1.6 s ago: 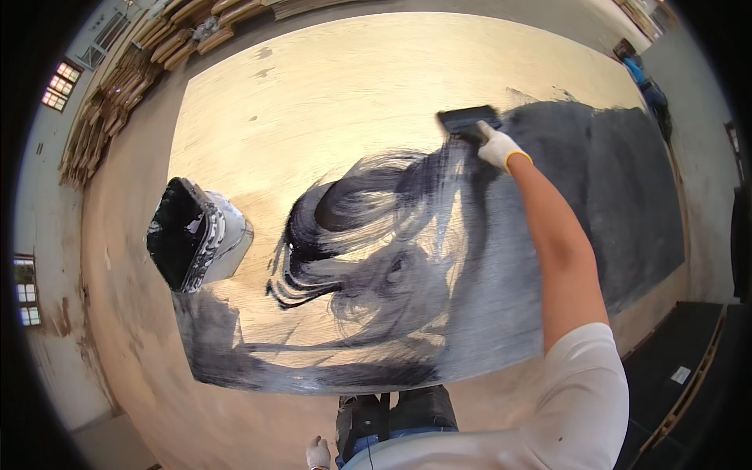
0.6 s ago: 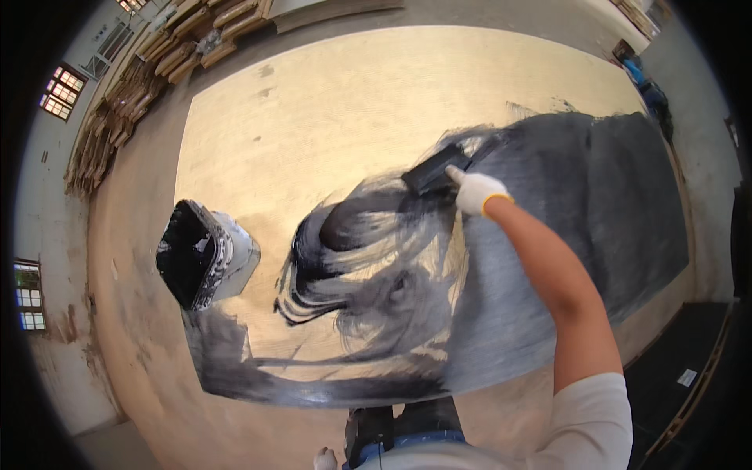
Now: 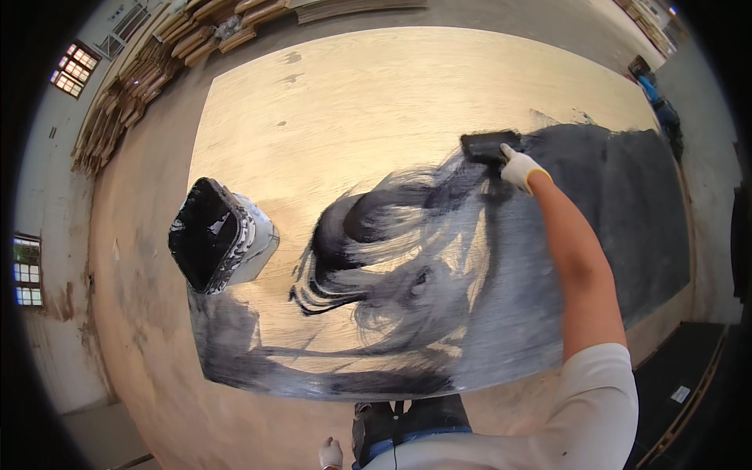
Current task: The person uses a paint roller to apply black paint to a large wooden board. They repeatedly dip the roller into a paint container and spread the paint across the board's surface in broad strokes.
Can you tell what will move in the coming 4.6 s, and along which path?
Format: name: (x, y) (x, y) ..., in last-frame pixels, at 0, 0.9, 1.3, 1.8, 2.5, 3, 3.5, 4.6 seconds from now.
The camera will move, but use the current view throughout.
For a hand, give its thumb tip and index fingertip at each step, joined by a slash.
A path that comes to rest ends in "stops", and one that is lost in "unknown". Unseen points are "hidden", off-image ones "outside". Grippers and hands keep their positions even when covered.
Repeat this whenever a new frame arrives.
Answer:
black flat paint spreader with handle: (491, 148) (456, 205) (475, 211) (389, 250) (478, 232) (459, 280) (358, 233) (260, 261)
left hand: (334, 439)/(330, 436) (338, 446)/(334, 443) (338, 441)/(335, 437) (336, 443)/(333, 440) (315, 425)/(316, 420) (291, 401)/(291, 392) (271, 388)/(278, 383) (299, 419)/(298, 411)
right hand: (510, 175)/(503, 151) (491, 234)/(478, 200) (509, 240)/(490, 208) (436, 268)/(405, 242) (497, 265)/(495, 227) (485, 309)/(479, 273) (387, 268)/(378, 228) (317, 301)/(286, 254)

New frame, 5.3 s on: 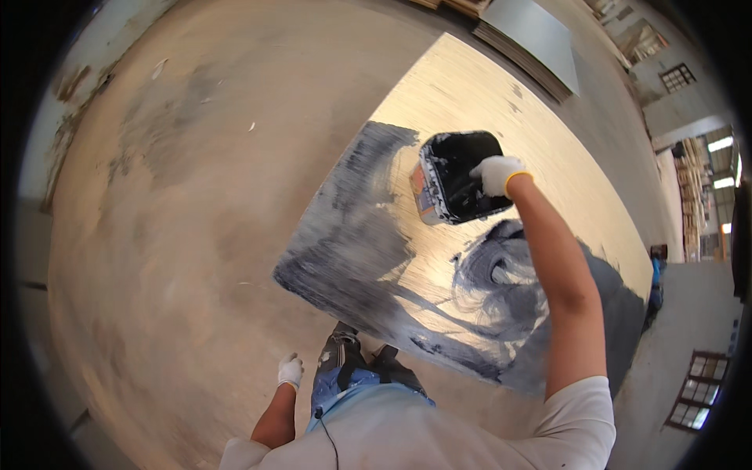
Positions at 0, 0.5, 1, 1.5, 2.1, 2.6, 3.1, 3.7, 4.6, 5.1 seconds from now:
black flat paint spreader with handle: (464, 179) (477, 187) (490, 191) (470, 290) (451, 227) (526, 319) (507, 342) (493, 259) (501, 217) (542, 229)
square bucket of black paint: (461, 177) (461, 177) (461, 177) (471, 161) (475, 123) stops
left hand: (299, 359)/(297, 351) (320, 349)/(320, 349) (425, 206)/(433, 213) (455, 181)/(453, 177) (463, 124)/(462, 131) (354, 221)/(357, 217) (297, 385)/(290, 379) (313, 378)/(304, 371) (294, 386)/(292, 383) (306, 393)/(301, 393)
right hand: (490, 186)/(474, 175) (517, 218)/(502, 193) (517, 244)/(511, 210) (481, 334)/(479, 310) (459, 266)/(455, 246) (537, 339)/(533, 326) (517, 372)/(514, 351) (501, 291)/(502, 269) (517, 249)/(510, 227) (550, 256)/(550, 239)

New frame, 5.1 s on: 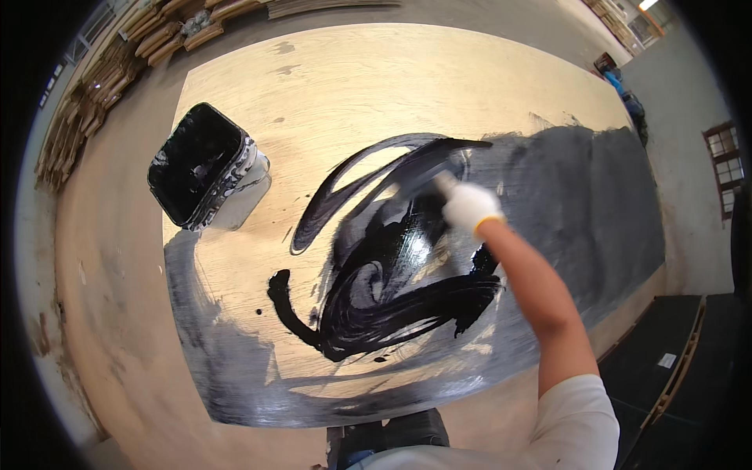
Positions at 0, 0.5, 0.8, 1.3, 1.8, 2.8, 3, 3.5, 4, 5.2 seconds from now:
black flat paint spreader with handle: (421, 174) (510, 152) (460, 141) (425, 153) (511, 150) (347, 224) (367, 206) (409, 154) (389, 202) (323, 192)
right hand: (456, 200)/(443, 175) (521, 175)/(518, 162) (482, 165)/(477, 146) (455, 176)/(446, 153) (523, 170)/(521, 151) (388, 250)/(360, 223) (413, 227)/(386, 200) (428, 181)/(419, 152) (414, 234)/(408, 199) (364, 212)/(343, 184)

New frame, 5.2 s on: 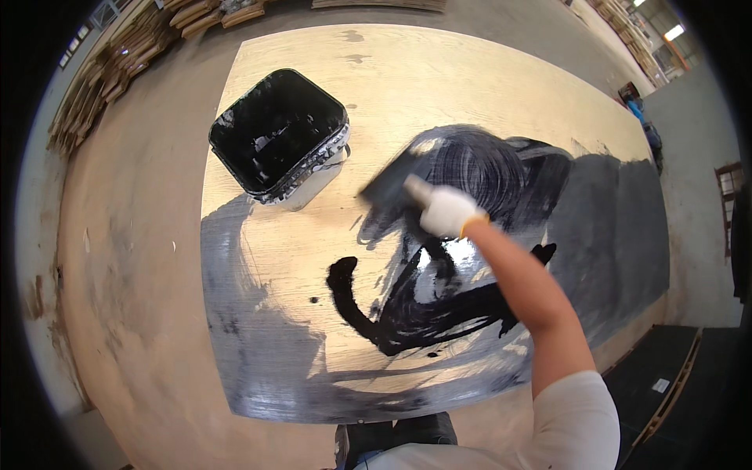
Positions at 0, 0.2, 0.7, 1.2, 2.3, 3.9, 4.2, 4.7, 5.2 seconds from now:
black flat paint spreader with handle: (394, 184) (418, 186) (448, 247) (407, 326) (501, 319) (543, 316) (555, 286) (532, 343) (505, 363)
left hand: (342, 467)/(338, 465) (345, 463)/(339, 459) (338, 461)/(335, 461) (314, 449)/(316, 451) (340, 452)/(336, 450) (333, 451)/(328, 445) (345, 453)/(340, 447) (348, 449)/(342, 442) (332, 446)/(327, 440)
right hand: (434, 211)/(413, 180) (455, 211)/(437, 179) (471, 287)/(467, 247) (421, 374)/(421, 333) (511, 353)/(509, 319) (577, 323)/(553, 306) (583, 308)/(563, 286) (551, 366)/(540, 341) (516, 391)/(519, 366)

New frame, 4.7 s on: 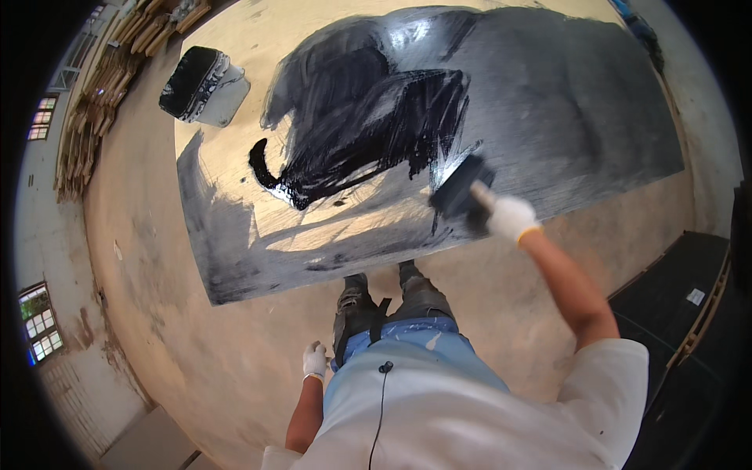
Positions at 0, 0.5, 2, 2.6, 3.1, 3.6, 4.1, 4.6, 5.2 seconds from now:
black flat paint spreader with handle: (463, 188) (443, 219) (308, 252) (344, 257) (337, 222) (295, 203) (286, 200) (283, 161) (272, 166)
left hand: (323, 345)/(321, 341) (309, 344)/(308, 341) (244, 326)/(248, 322) (253, 325)/(257, 322) (254, 339)/(258, 335) (282, 352)/(286, 349) (294, 353)/(297, 351) (297, 353)/(300, 350) (285, 346)/(289, 344)
right hand: (498, 216)/(475, 186) (465, 251)/(462, 221) (331, 286)/(333, 254) (346, 287)/(356, 256) (349, 249)/(346, 215) (320, 215)/(304, 187) (311, 214)/(296, 187) (311, 181)/(295, 156) (292, 184)/(277, 157)

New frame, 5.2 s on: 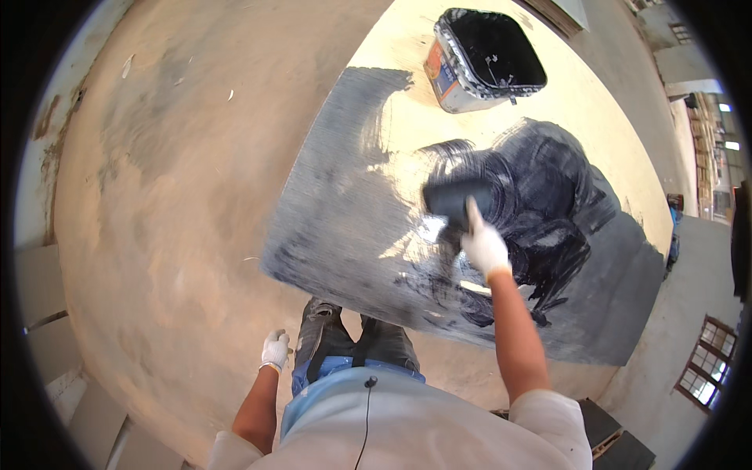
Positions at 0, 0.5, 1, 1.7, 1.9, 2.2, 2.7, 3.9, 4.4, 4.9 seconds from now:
black flat paint spreader with handle: (458, 199) (455, 220) (475, 214) (460, 285) (495, 299) (462, 292) (528, 259) (528, 313) (410, 265) (405, 266)
left hand: (285, 334)/(285, 330) (266, 308)/(267, 303) (255, 305)/(257, 300) (261, 296)/(262, 290) (265, 302)/(266, 294) (283, 317)/(281, 308) (295, 335)/(291, 326) (300, 342)/(297, 336) (296, 336)/(294, 329) (288, 327)/(285, 320)
right hand: (467, 236)/(469, 197) (451, 254)/(465, 219) (467, 250)/(485, 223) (454, 324)/(475, 297) (474, 332)/(493, 305) (455, 333)/(468, 301) (523, 293)/(525, 266) (528, 341)/(534, 313) (443, 299)/(426, 267) (423, 309)/(420, 271)

